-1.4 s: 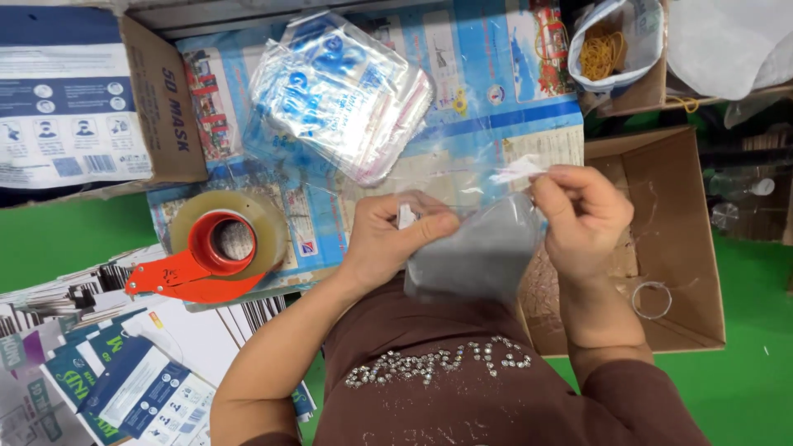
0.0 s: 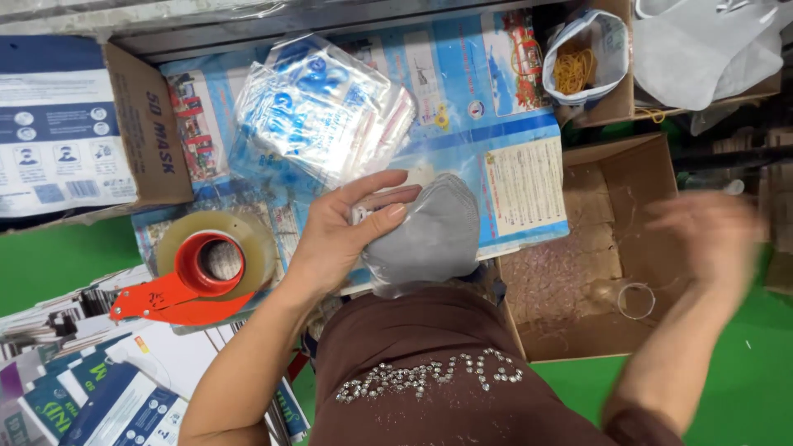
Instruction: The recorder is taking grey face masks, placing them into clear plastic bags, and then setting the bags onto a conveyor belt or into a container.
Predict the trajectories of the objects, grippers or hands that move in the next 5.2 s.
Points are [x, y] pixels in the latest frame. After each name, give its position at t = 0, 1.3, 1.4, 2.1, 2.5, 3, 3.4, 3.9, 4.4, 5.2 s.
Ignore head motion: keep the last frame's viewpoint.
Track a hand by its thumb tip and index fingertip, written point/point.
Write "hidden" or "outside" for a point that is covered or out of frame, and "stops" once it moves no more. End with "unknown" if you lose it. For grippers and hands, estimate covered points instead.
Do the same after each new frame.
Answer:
clear bag of grey masks: [424, 232] [433, 243] [436, 227] [406, 170] outside hidden hidden hidden hidden hidden
stack of grey face masks: hidden hidden hidden hidden outside outside outside [401, 208] [406, 212] [416, 243]
left hand: [401, 212]/[405, 178] [376, 231]/[389, 226] [381, 218]/[394, 209] [344, 175]/[351, 152] outside [319, 186]/[325, 169] [286, 208]/[268, 170] [392, 227]/[383, 186] [395, 244]/[373, 166] [407, 244]/[412, 208]
right hand: [694, 197]/[680, 201] [477, 179]/[480, 163] [481, 160]/[491, 127] [450, 161]/[427, 115] [425, 152]/[415, 131] outside outside [423, 224]/[428, 154] [419, 220]/[416, 165] [424, 238]/[417, 203]

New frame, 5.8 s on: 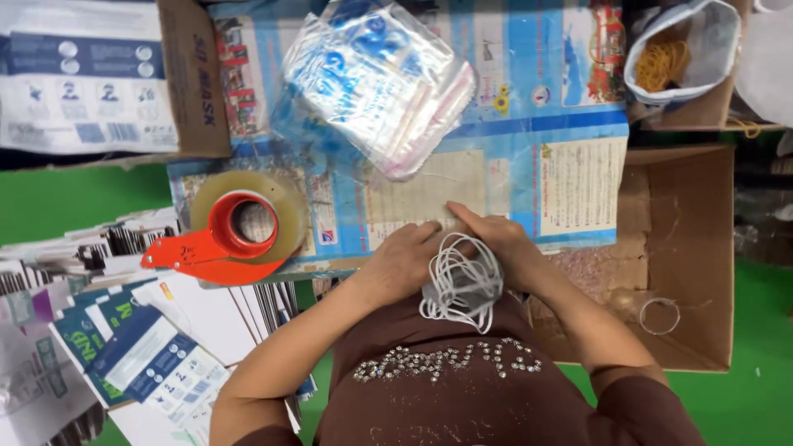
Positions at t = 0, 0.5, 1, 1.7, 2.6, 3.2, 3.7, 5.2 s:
stack of grey face masks: [462, 280] [446, 111] [469, 124] [470, 239] [447, 226] [440, 262] [465, 224] [477, 254]
clear plastic bag: hidden [362, 76] [353, 116] hidden [454, 211] [443, 238] [462, 206] [471, 250]
left hand: [443, 265]/[465, 246] [378, 107]/[374, 102] [404, 139]/[404, 128] [469, 258]/[468, 226] [430, 211]/[430, 203] [433, 208]/[433, 146] [436, 202]/[436, 150] [414, 242]/[417, 239]
right hand: [464, 256]/[454, 206] [430, 143]/[438, 116] [460, 153]/[458, 125] [445, 235]/[439, 194] [492, 203]/[491, 191] [448, 172]/[450, 147] [652, 105]/[654, 107] [531, 203]/[540, 186]

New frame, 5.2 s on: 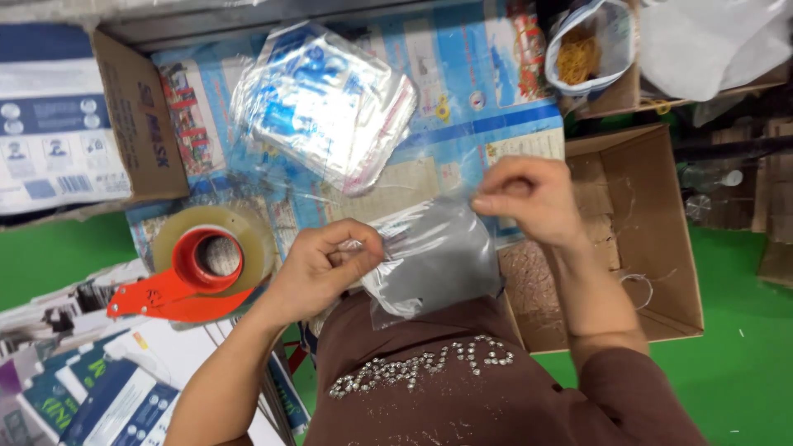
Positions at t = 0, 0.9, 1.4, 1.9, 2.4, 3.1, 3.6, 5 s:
stack of grey face masks: [434, 260] outside outside hidden hidden hidden hidden hidden
clear plastic bag: [431, 258] outside outside hidden hidden hidden hidden hidden
stack of grey face masks: hidden outside [405, 158] [450, 235] [425, 248] [427, 278] [376, 111] [455, 219]
clear plastic bag: hidden hidden hidden hidden hidden hidden [287, 93] [406, 225]
left hand: [374, 259]/[377, 256] [266, 182]/[263, 162] [393, 184]/[383, 148] [325, 165]/[426, 187] [419, 256]/[416, 219] [405, 260]/[419, 235] [307, 126]/[302, 122] [417, 267]/[418, 230]
right hand: [479, 204]/[483, 187] outside [438, 204]/[439, 125] [469, 234]/[472, 185] [428, 241]/[421, 196] [423, 250]/[405, 204] [365, 150]/[365, 132] [412, 257]/[408, 230]

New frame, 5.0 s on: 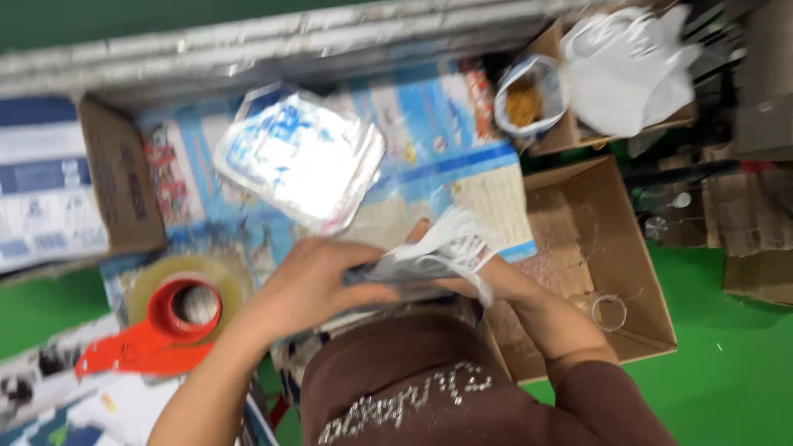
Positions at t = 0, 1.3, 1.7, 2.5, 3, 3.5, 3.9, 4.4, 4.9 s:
stack of grey face masks: [428, 258] [361, 302] [355, 301] [374, 267] [444, 268] [435, 322] [417, 297] [94, 3] outside
clear plastic bag: [384, 266] [357, 291] [351, 286] [369, 255] [442, 258] [435, 322] [417, 297] [100, 4] outside
left hand: [396, 304]/[395, 270] [379, 262]/[366, 204] [369, 259]/[349, 196] [360, 260]/[348, 211] [395, 255]/[410, 231] [353, 301]/[373, 297] [357, 321]/[353, 312] [93, 111]/[58, 107] [350, 237]/[354, 229]
right hand: [391, 297]/[386, 272] [375, 219]/[368, 198] [398, 211]/[394, 202] [583, 139]/[588, 137] [532, 254]/[532, 245] [468, 267]/[461, 264] [454, 267]/[460, 254] [592, 280]/[596, 276] [371, 13]/outside

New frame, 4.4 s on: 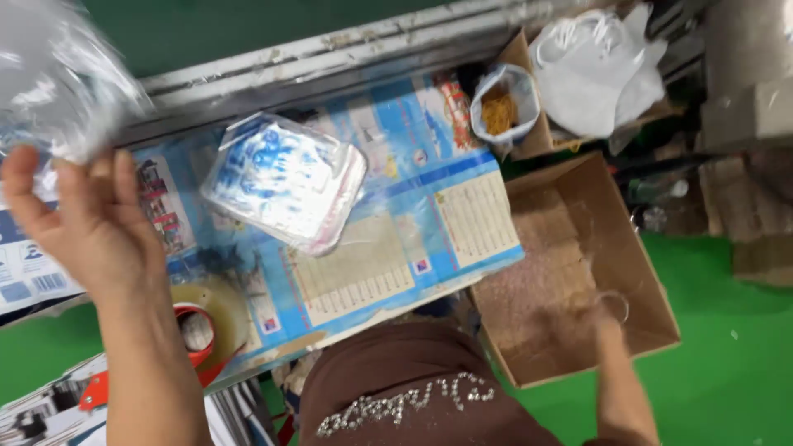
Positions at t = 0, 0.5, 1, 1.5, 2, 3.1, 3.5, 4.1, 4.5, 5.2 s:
stack of grey face masks: [56, 81] outside outside hidden hidden hidden hidden hidden hidden hidden
clear plastic bag: [62, 81] outside outside hidden hidden hidden hidden hidden hidden hidden
stack of grey face masks: hidden outside outside [356, 248] [388, 312] [391, 309] [399, 323] [367, 181] [381, 225] [380, 270]
clear plastic bag: hidden hidden hidden hidden hidden hidden hidden [268, 180] [258, 184] [316, 306]
left hand: [77, 169]/[45, 168] [345, 258]/[348, 250] [329, 278]/[325, 258] [354, 268]/[338, 235] [333, 390]/[348, 286] [381, 317]/[382, 276] [385, 317]/[399, 284] [307, 194]/[302, 191] [302, 226]/[297, 222] [321, 296]/[300, 247]
right hand: [599, 277]/[603, 273] [344, 39]/outside outside [406, 293]/[388, 196] [396, 299]/[389, 246] [409, 309]/[392, 259] [396, 289]/[375, 250] [355, 210]/[361, 180] [376, 237]/[370, 221] [382, 286]/[389, 247]

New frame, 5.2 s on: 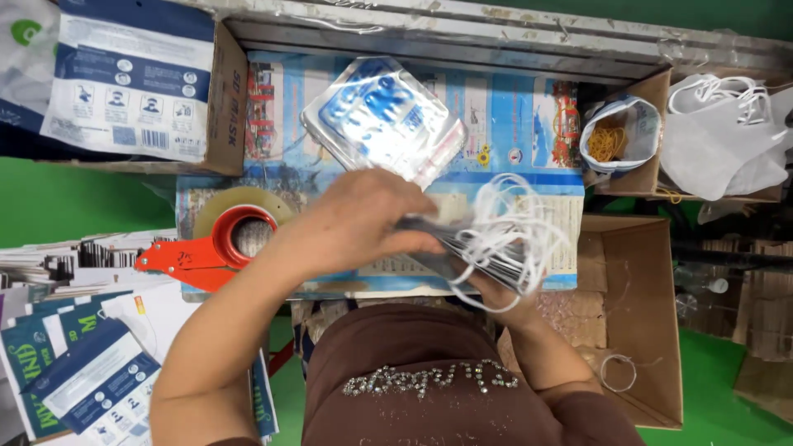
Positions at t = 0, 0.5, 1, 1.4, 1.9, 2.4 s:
stack of grey face masks: [486, 245] [447, 283] [445, 278] [444, 317] [451, 312] [478, 281]
clear plastic bag: [428, 254] [440, 292] [456, 259] [444, 302] [453, 294] [480, 264]
left hand: [437, 246]/[430, 198] [445, 300]/[450, 276] [446, 267]/[425, 263] [447, 281]/[448, 226] [447, 289]/[450, 221] [467, 250]/[482, 232]
right hand: [457, 267]/[477, 234] [441, 284]/[441, 265] [498, 246]/[509, 232] [454, 239]/[457, 219] [489, 223]/[495, 214] [583, 337]/[587, 346]

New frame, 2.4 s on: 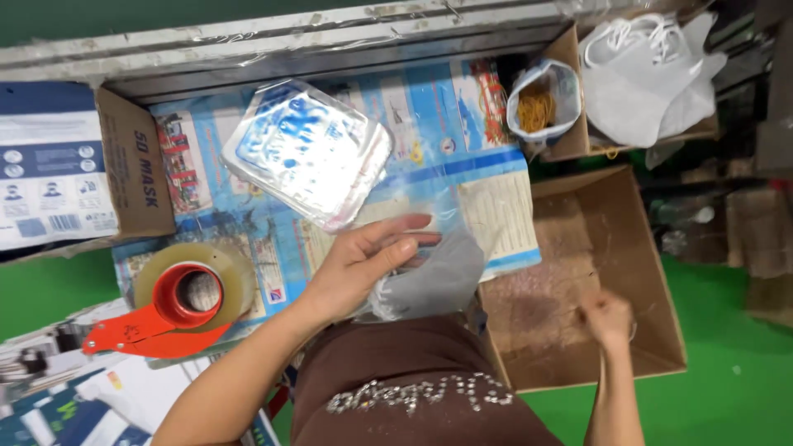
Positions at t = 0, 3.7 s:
left hand: [408, 247]/[426, 222] [295, 275]/[269, 245]
right hand: [571, 292]/[577, 300] [395, 11]/outside

